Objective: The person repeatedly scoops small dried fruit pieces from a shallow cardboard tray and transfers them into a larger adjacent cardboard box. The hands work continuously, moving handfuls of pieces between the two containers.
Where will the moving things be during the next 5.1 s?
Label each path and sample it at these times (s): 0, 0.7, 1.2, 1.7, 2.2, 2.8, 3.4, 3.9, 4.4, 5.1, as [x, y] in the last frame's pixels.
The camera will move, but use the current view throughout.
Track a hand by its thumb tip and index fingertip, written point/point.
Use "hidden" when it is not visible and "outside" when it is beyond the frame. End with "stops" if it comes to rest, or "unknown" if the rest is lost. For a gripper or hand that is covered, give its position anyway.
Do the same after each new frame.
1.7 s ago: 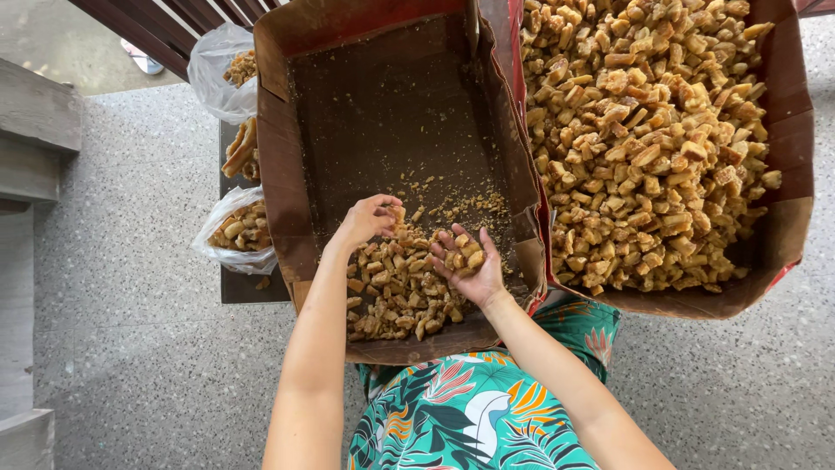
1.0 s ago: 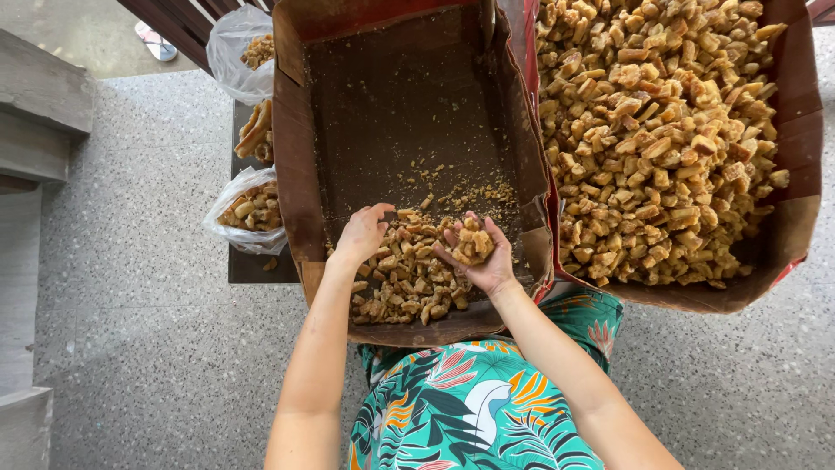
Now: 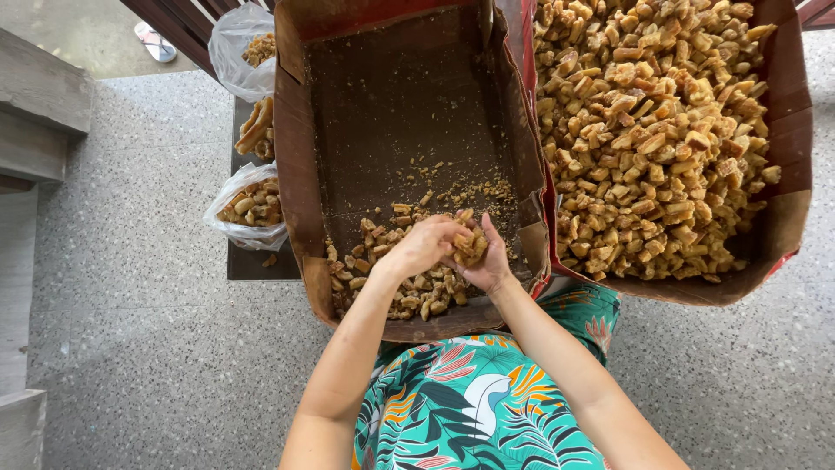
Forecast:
handful of dried fruit pieces: [470, 245] [596, 124] hidden hidden hidden hidden hidden hidden hidden hidden
handful of dried fruit pieces: hidden hidden hidden hidden [450, 245] [465, 252] [465, 249] [468, 246] [471, 244] [475, 240]
left hand: [444, 245]/[465, 233] [358, 258]/[359, 239] [398, 255]/[379, 213] [395, 246]/[392, 230] [383, 220]/[383, 202] [375, 258]/[364, 228] [358, 275]/[351, 261] [426, 272]/[409, 229] [407, 249]/[412, 235] [433, 263]/[430, 227]
right hand: [488, 214]/[457, 213] [613, 85]/[611, 98] [524, 163]/[524, 152] [465, 231]/[460, 228] [459, 212]/[439, 220] [466, 222]/[456, 226] [469, 223]/[458, 224] [476, 218]/[463, 220] [485, 213]/[462, 211] [491, 213]/[478, 209]

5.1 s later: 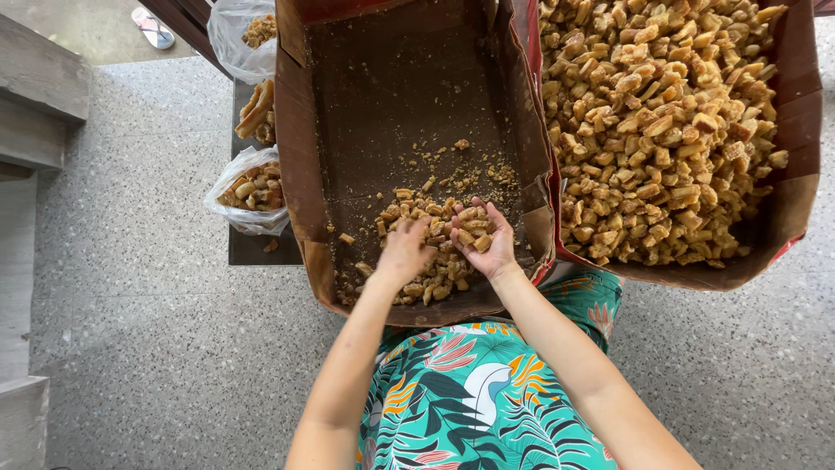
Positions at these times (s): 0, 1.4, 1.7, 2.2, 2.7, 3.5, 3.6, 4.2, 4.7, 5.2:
shallow brown cardboard tray: [414, 146] [414, 146] [414, 146] [414, 146] [407, 127] [407, 143] stops
handful of dried fruit pieces: [474, 231] [467, 227] [531, 178] hidden hidden hidden hidden hidden hidden hidden
left hand: [432, 255]/[428, 218] [396, 250]/[397, 231] [421, 296]/[402, 246] [431, 294]/[418, 242] [417, 259]/[420, 211] [368, 240]/[368, 229] [364, 239]/[366, 227] [394, 286]/[386, 261] [351, 234]/[349, 235] [441, 262]/[428, 223]
right hand: [490, 204]/[477, 201] [477, 203]/[465, 195] [541, 152]/[530, 149] [544, 149]/[566, 105] [552, 178]/[542, 153] [455, 244]/[460, 216] [457, 250]/[464, 228] [447, 267]/[460, 233] [454, 252]/[463, 233] [487, 214]/[471, 208]

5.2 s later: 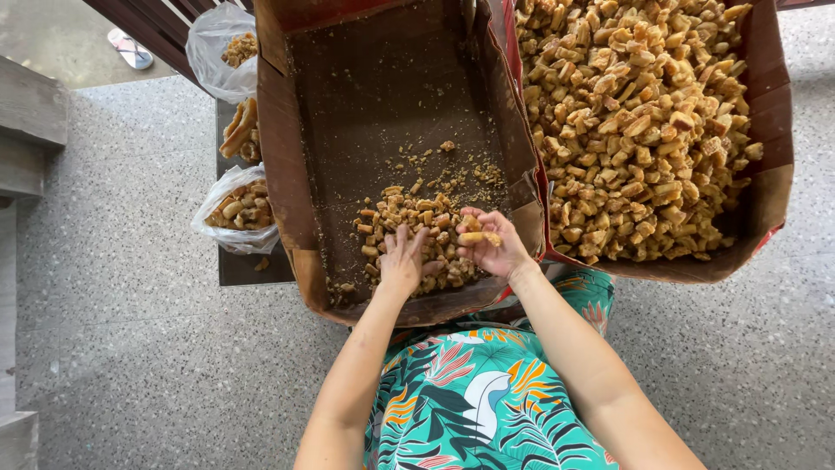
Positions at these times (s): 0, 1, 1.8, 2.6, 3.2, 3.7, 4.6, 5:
left hand: [437, 268]/[422, 229] [395, 249]/[396, 228] [433, 249]/[447, 218] [439, 239]/[447, 212] [436, 161]/[441, 141] [429, 182]/[426, 174] [414, 236]/[421, 222] [441, 229]/[448, 214]
right hand: [480, 217]/[464, 212] [481, 206]/[460, 206] [500, 202]/[481, 201] [493, 201]/[459, 199] [482, 219]/[469, 227] [489, 219]/[468, 215] [496, 216]/[476, 210] [488, 213]/[455, 209]

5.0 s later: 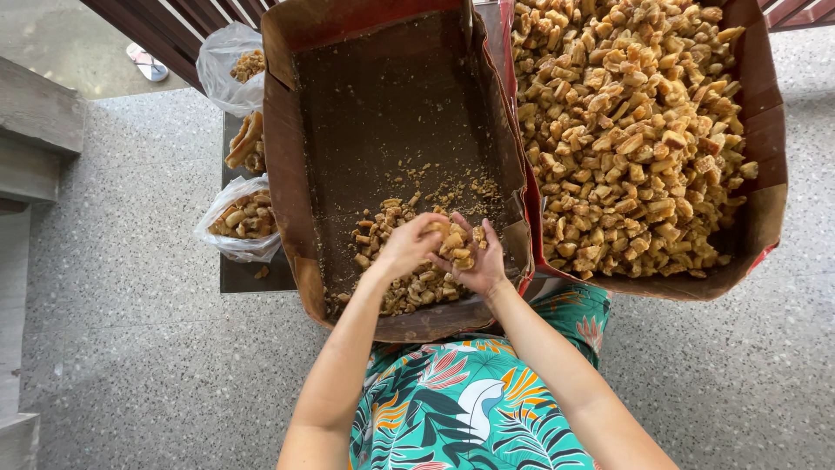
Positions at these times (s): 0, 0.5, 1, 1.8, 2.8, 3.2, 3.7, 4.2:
handful of dried fruit pieces: [461, 245] [464, 247] [580, 128] hidden hidden hidden hidden hidden
handful of dried fruit pieces: hidden hidden hidden hidden hidden [462, 250] [461, 248] [444, 258]
left hand: [440, 235]/[447, 221] [411, 240]/[413, 226] [376, 256]/[373, 243] [372, 230]/[370, 206] [408, 238]/[404, 229] [375, 245]/[378, 219] [364, 240]/[365, 231] [403, 232]/[402, 213]
right hand: [486, 220]/[454, 216] [480, 219]/[462, 215] [615, 76]/[578, 90] [465, 230]/[463, 228] [465, 227]/[446, 231] [468, 226]/[452, 232] [470, 224]/[452, 226] [464, 232]/[441, 237]

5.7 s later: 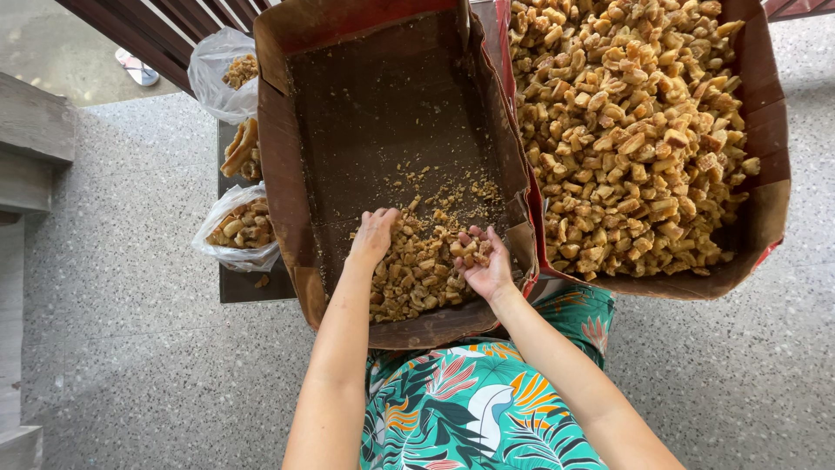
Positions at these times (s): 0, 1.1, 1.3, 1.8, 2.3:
handful of dried fruit pieces: [471, 249] [486, 243] [482, 244] [471, 248] [528, 189]
left hand: [382, 226]/[397, 215] [437, 238]/[443, 235] [432, 237]/[431, 237] [466, 240]/[470, 220] [444, 247]/[458, 230]
right hand: [491, 229]/[476, 231] [512, 227]/[495, 227] [505, 225]/[490, 224] [491, 221]/[461, 226] [548, 165]/[531, 166]

